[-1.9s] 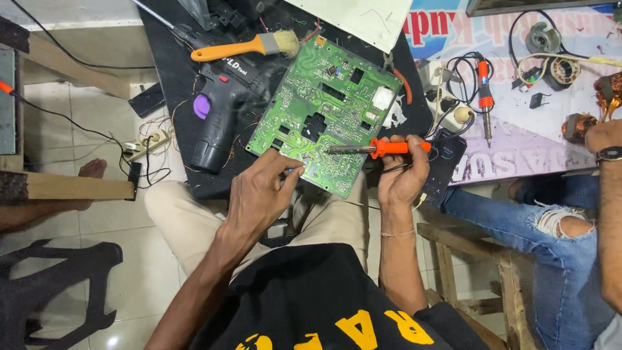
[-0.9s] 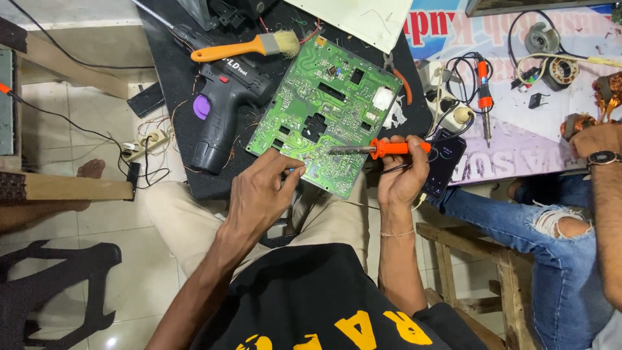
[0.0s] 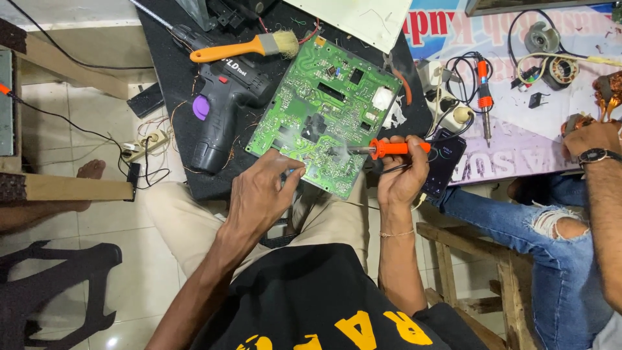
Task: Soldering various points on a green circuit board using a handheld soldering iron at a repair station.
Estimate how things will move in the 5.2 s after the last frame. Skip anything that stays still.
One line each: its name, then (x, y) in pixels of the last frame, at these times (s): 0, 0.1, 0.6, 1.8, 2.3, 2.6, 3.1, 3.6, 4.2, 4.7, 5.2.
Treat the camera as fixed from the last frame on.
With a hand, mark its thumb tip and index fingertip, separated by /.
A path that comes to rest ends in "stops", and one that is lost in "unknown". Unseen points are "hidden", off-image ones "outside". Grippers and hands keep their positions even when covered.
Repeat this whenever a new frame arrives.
small blue electronic component: (289, 172) (289, 172) (289, 171) (288, 171) (286, 164) (283, 162) (285, 166) (296, 163) (300, 160) hidden hidden
left hand: (298, 173)/(301, 167) (300, 173)/(303, 167) (300, 172)/(304, 167) (299, 172)/(303, 167) (297, 163)/(302, 156) (294, 158)/(300, 152) (297, 165)/(301, 161) (305, 162)/(308, 160) (309, 161)/(313, 158) (309, 159)/(309, 157) (315, 157)/(314, 155)

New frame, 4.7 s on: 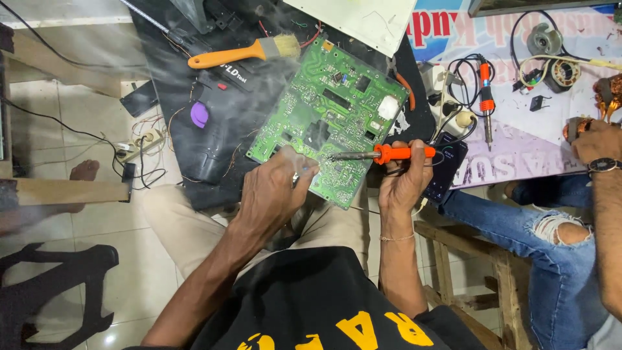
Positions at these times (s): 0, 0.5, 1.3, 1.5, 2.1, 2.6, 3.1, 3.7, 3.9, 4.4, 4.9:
left hand: (313, 169)/(312, 167) (318, 167)/(317, 165) (301, 170)/(301, 165) (298, 173)/(302, 170) (285, 179)/(289, 163) (286, 193)/(296, 184) (298, 203)/(300, 190) (309, 168)/(316, 165) (314, 169)/(321, 166) (317, 164)/(323, 163) (317, 163)/(321, 161)

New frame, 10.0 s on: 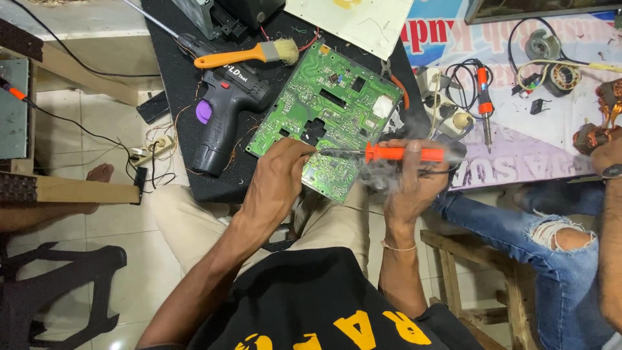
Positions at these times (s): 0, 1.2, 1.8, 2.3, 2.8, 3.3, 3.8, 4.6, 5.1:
left hand: (304, 156)/(316, 151) (305, 157)/(319, 151) (308, 155)/(320, 150) (313, 153)/(323, 149) (307, 152)/(320, 145) (298, 160)/(322, 149) (280, 157)/(302, 149) (271, 169)/(277, 159) (273, 167)/(273, 170)

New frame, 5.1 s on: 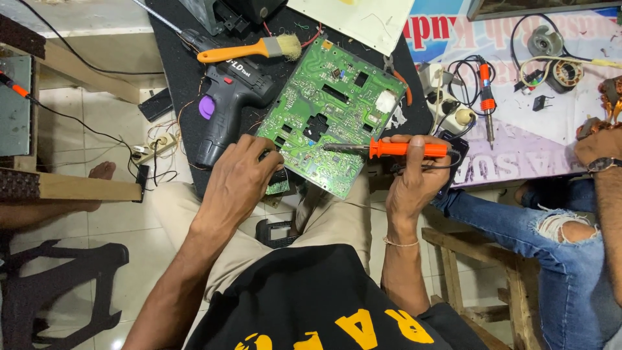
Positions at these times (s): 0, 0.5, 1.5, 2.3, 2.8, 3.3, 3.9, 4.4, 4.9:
left hand: (276, 163)/(276, 166) (273, 162)/(274, 165) (285, 154)/(288, 153) (291, 156)/(294, 158) (294, 164)/(297, 165) (292, 159)/(295, 161) (295, 161)/(297, 162) (291, 157)/(294, 157) (297, 162)/(299, 163)

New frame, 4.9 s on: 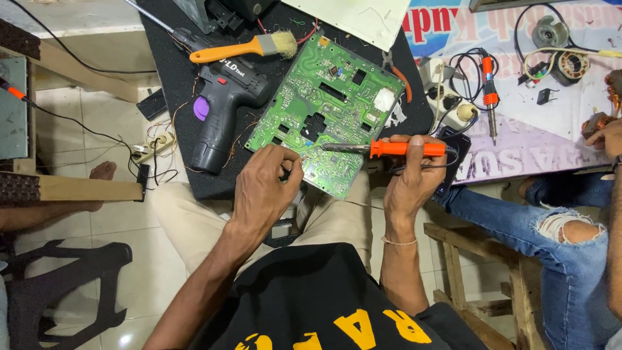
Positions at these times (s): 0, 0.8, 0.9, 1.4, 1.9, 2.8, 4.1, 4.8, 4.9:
left hand: (294, 163)/(297, 164) (294, 156)/(297, 158) (294, 154)/(297, 154) (294, 154)/(296, 155) (295, 153)/(296, 152) (295, 149)/(296, 150) (299, 150)/(298, 152) (290, 152)/(289, 148) (292, 152)/(291, 149)
right hand: (418, 136)/(416, 139) (414, 130)/(411, 134) (414, 128)/(410, 132) stops

